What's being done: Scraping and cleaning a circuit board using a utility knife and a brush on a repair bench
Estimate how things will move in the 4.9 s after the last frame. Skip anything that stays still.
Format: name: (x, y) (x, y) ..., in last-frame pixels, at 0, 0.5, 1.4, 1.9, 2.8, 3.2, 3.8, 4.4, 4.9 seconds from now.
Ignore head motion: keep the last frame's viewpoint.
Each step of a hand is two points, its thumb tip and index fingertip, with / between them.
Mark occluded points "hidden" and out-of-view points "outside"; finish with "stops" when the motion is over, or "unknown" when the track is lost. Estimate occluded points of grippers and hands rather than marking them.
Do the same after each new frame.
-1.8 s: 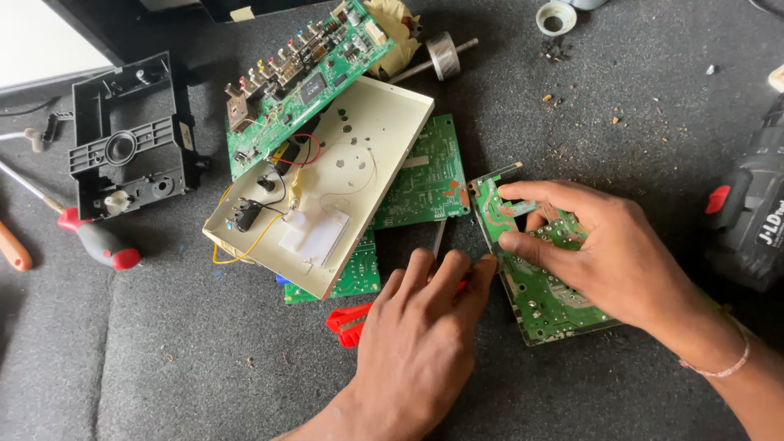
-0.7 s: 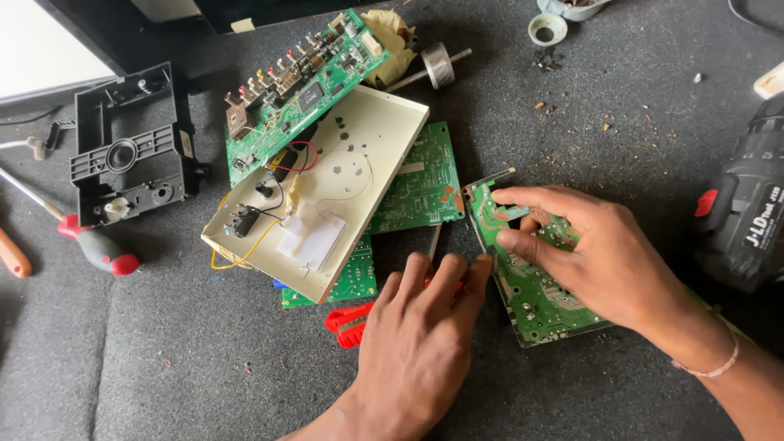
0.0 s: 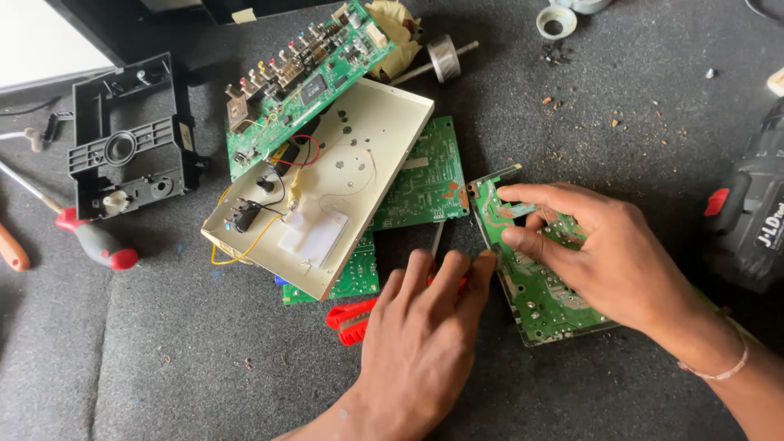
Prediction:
right hand: (507, 238)/(499, 193) (509, 237)/(500, 191) (507, 240)/(498, 194) (506, 237)/(501, 192) (507, 240)/(502, 192) (507, 239)/(502, 191) (504, 241)/(499, 194) (520, 219)/(502, 194) (518, 223)/(500, 195)

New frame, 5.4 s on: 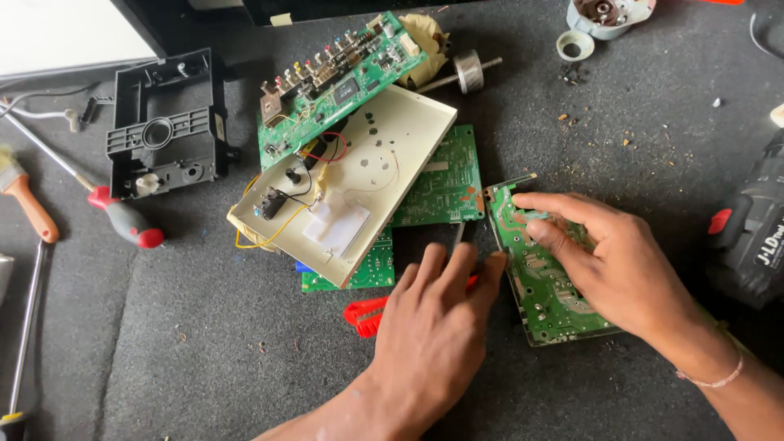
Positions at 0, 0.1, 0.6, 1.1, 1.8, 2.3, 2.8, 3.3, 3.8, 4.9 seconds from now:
left hand: (481, 306)/(501, 255) (475, 302)/(494, 253) (472, 307)/(496, 253) (467, 307)/(498, 250) (475, 309)/(500, 254) (475, 313)/(499, 262) (468, 317)/(502, 260) stops

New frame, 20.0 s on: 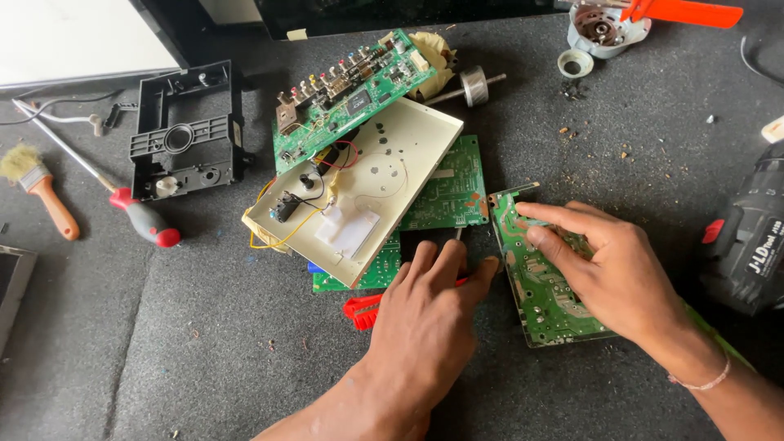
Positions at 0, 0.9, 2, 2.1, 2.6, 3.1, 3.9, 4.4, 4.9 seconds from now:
left hand: (464, 309)/(496, 261) (464, 309)/(497, 259) (463, 312)/(498, 262) (463, 308)/(498, 256) (462, 311)/(496, 259) (462, 307)/(496, 255) (468, 308)/(500, 264) (468, 314)/(503, 260) (489, 299)/(494, 253)

